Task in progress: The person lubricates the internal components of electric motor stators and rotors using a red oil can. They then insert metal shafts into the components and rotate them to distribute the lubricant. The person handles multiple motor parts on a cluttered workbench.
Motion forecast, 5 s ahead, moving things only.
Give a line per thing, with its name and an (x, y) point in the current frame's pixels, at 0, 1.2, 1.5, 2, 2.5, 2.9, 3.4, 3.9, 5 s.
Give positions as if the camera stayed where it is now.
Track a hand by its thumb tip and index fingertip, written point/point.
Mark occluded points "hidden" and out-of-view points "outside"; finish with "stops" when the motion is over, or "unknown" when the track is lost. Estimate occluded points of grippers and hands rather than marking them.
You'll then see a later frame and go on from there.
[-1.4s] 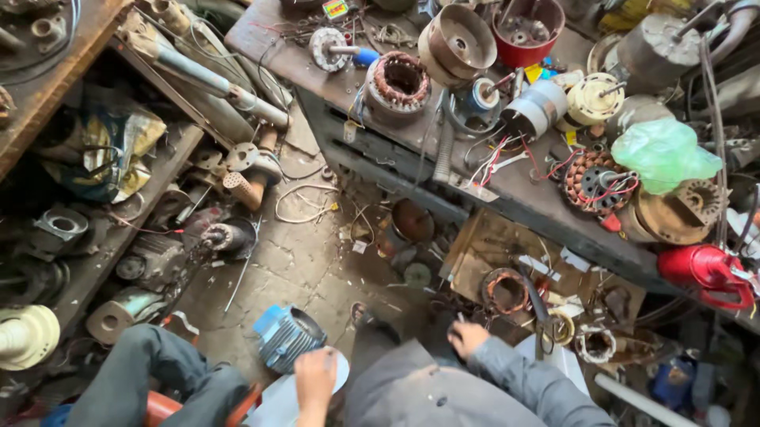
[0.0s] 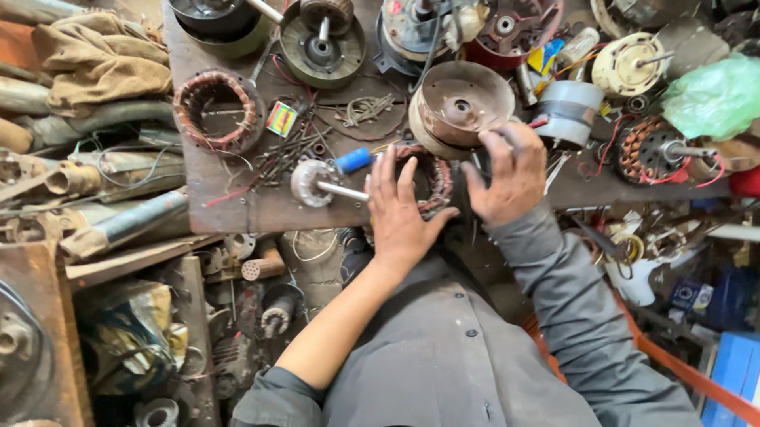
beige rusty cylindrical motor housing: (461, 109) (688, 176) (699, 240) (641, 102) (613, 86) (620, 92) (660, 91) stops
silver rotor with steel shaft: (316, 183) (316, 183) (316, 183) (316, 183) (316, 194) (337, 231) (308, 207) (307, 188) (386, 183)
red oil can body: (748, 181) (748, 181) (748, 181) (748, 181) (748, 181) (748, 181) (748, 181) outside outside
copper-wound stator in grey end housing: (416, 180) (455, 201) stops
left hand: (454, 212)/(409, 159) (413, 251)/(371, 219) (360, 247)/(328, 231) (361, 192)/(317, 163) (345, 186)/(305, 163) (301, 220)/(337, 194) (308, 193)/(315, 195) (314, 163)/(300, 167) (563, 281)/(549, 227)
right hand: (466, 165)/(482, 132) (648, 226)/(712, 227) (665, 273)/(708, 269) (644, 133)/(666, 94) (635, 127)/(649, 69) (640, 130)/(659, 70) (667, 226)/(735, 209) outside outside

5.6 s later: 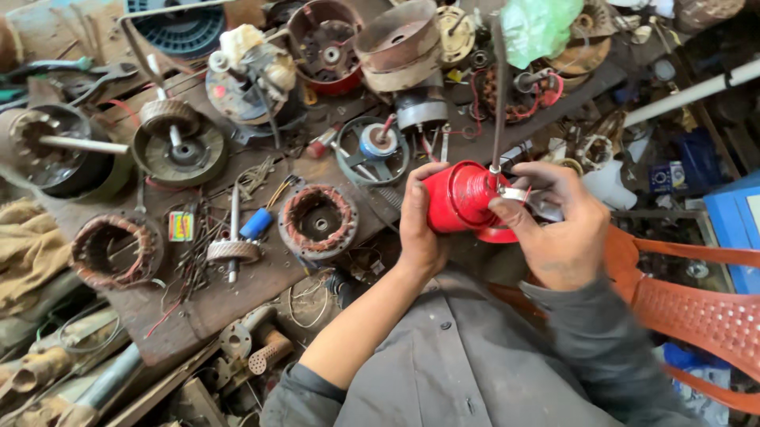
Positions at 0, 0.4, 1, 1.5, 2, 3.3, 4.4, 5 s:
red oil can body: (455, 197) (420, 222) (401, 218) (391, 226) (399, 254) (368, 261) (380, 263) (410, 241)
red oil can pump cap with spout and handle: (496, 190) (444, 221) (427, 207) (416, 214) (417, 252) (393, 253) (504, 234) (691, 162)
left hand: (412, 186)/(438, 169) (389, 189)/(423, 181) (400, 237)/(387, 184) (371, 219)/(390, 180) (382, 204)/(439, 241) (367, 204)/(415, 234) (359, 219)/(404, 223) (353, 220)/(397, 212)
right hand: (490, 201)/(521, 168) (465, 200)/(478, 191) (451, 181)/(468, 179) (446, 190)/(462, 182) (449, 222)/(464, 211) (432, 218)/(441, 213) (556, 227)/(556, 226) (742, 173)/(688, 168)

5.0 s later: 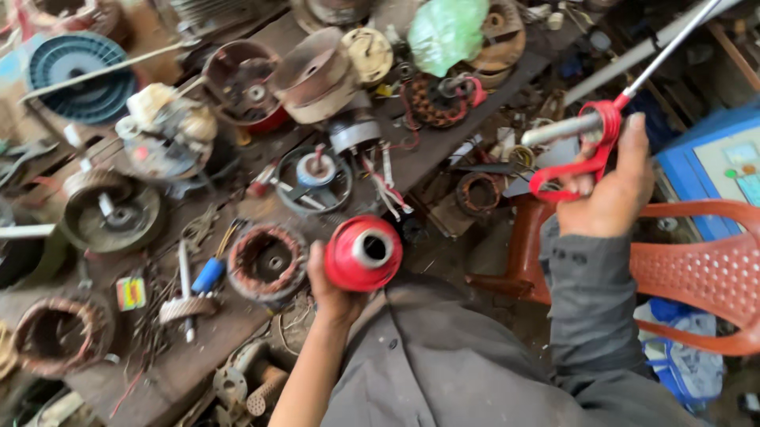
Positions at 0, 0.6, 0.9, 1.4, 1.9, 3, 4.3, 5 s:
red oil can body: (362, 254) (334, 301) (340, 299) (331, 285) (341, 259) (272, 247) (252, 245) (250, 246)
red oil can pump cap with spout and handle: (600, 126) (551, 41) (553, 20) (553, 23) (512, 28) hidden hidden hidden
copper-wound stator in grey end housing: (267, 262) (267, 262) (267, 262) (267, 262) (267, 262) (251, 267) stops
left hand: (312, 244)/(356, 226) (293, 296)/(341, 258) (309, 291)/(346, 257) (314, 271)/(345, 245) (285, 257)/(339, 220) (291, 290)/(203, 272) (285, 297)/(201, 273) (286, 297)/(202, 273)
right hand: (648, 126)/(604, 131) (566, 23)/(569, 31) (553, 9)/(585, 4) (541, 29)/(576, 8) (410, 231)/(422, 156) (284, 258)/(257, 235) (256, 251)/(231, 246) (257, 249)/(229, 248)

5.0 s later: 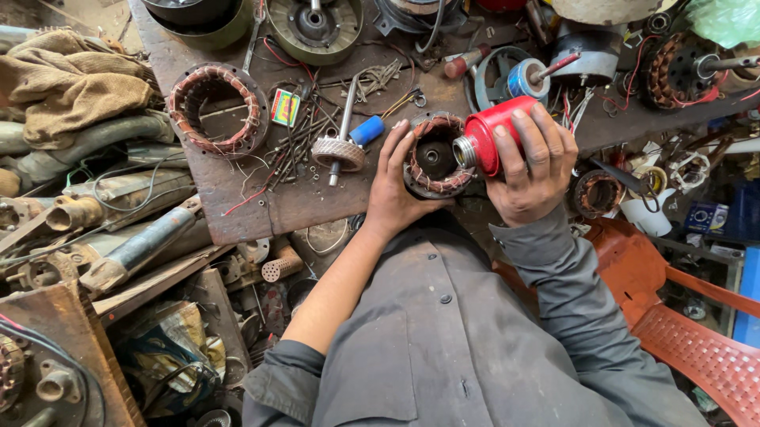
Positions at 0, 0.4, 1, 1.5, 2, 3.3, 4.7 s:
silver rotor with steel shaft: (338, 153) (338, 153) (338, 153) (338, 153) (338, 153) (338, 153) (380, 186)
red oil can body: (501, 136) (502, 136) (501, 135) (503, 136) (502, 137) (618, 142) (615, 110)
left hand: (450, 201)/(411, 132) (451, 202)/(413, 132) (451, 202)/(412, 132) (451, 201)/(413, 131) (451, 201)/(414, 131) (459, 204)/(417, 135) (437, 214)/(384, 185)
right hand: (484, 142)/(501, 127) (487, 140)/(499, 126) (483, 143)/(496, 127) (483, 142)/(497, 128) (485, 144)/(500, 127) (591, 149)/(677, 141) (562, 190)/(581, 156)

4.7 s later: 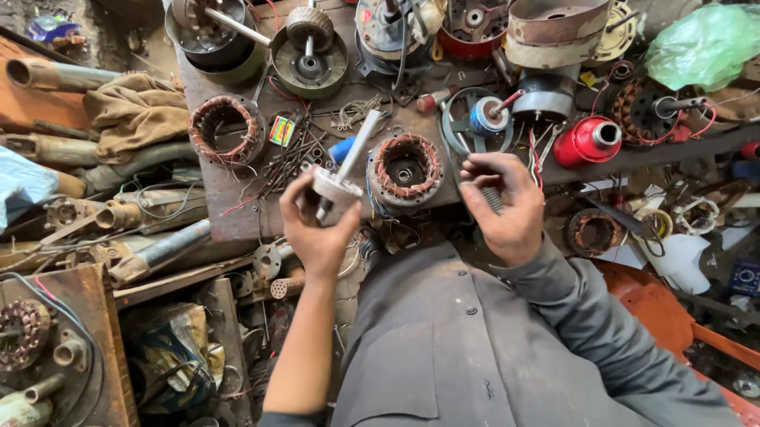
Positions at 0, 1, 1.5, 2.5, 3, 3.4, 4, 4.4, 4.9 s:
silver rotor with steel shaft: (336, 190) (396, 147) (388, 148) (390, 154) (382, 147) (386, 152) (385, 143) (392, 152) (388, 160)
left hand: (358, 205)/(310, 175) (399, 199)/(362, 123) (399, 194)/(370, 122) (397, 201)/(372, 126) (397, 193)/(367, 124) (400, 197)/(363, 129) (385, 192)/(363, 118) (377, 169)/(382, 117) (372, 159)/(373, 123)
right hand: (466, 187)/(476, 155) (421, 135)/(434, 110) (394, 143)/(402, 126) (413, 157)/(395, 145) (390, 151)/(391, 137) (405, 159)/(392, 147) (380, 180)/(399, 126) (396, 198)/(410, 141) (400, 199)/(409, 162)

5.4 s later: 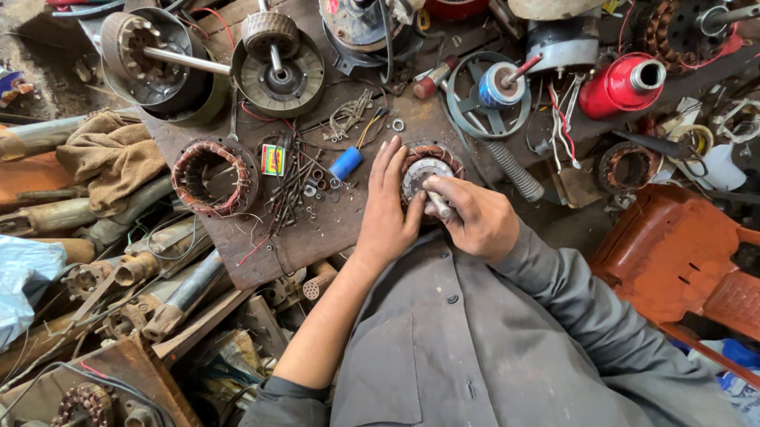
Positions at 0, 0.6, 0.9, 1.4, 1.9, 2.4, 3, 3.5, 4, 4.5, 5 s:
left hand: (422, 193)/(401, 145) (424, 194)/(397, 151) (425, 196)/(395, 151) (420, 194)/(392, 153) (441, 218)/(392, 153) (437, 219)/(387, 149) (442, 222)/(385, 150) (441, 222)/(384, 150) (411, 227)/(354, 174) (307, 204)/(304, 177) (319, 189)/(308, 174)
right hand: (431, 208)/(435, 180) (436, 198)/(442, 186) (438, 187)/(448, 174) (422, 195)/(441, 177) (435, 201)/(426, 174) (407, 223)/(456, 154) (429, 190)/(435, 167) (427, 184)/(421, 164) (400, 206)/(424, 154) (417, 221)/(445, 167) (439, 216)/(473, 171)

